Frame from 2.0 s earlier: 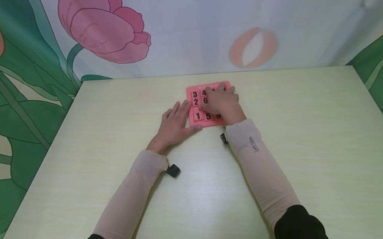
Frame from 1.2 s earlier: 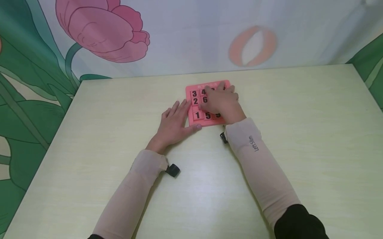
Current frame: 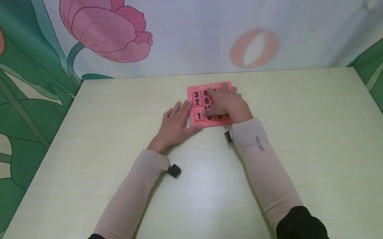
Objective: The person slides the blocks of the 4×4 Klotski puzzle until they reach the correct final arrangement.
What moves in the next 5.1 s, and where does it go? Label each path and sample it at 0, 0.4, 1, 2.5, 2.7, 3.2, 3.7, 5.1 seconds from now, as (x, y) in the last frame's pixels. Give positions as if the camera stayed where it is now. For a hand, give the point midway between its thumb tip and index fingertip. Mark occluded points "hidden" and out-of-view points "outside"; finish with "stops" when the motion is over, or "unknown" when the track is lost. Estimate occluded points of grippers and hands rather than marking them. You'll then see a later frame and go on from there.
right hand: (205, 103) (205, 104) (204, 101) (207, 103) (206, 101) (211, 102) (209, 102) (216, 99)

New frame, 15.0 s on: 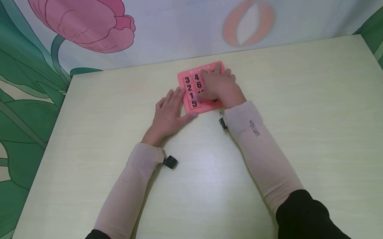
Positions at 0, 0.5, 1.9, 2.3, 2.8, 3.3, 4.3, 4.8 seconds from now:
right hand: (198, 87) (200, 85) (200, 87) (200, 86) (201, 86) (213, 82) (213, 82) (214, 79)

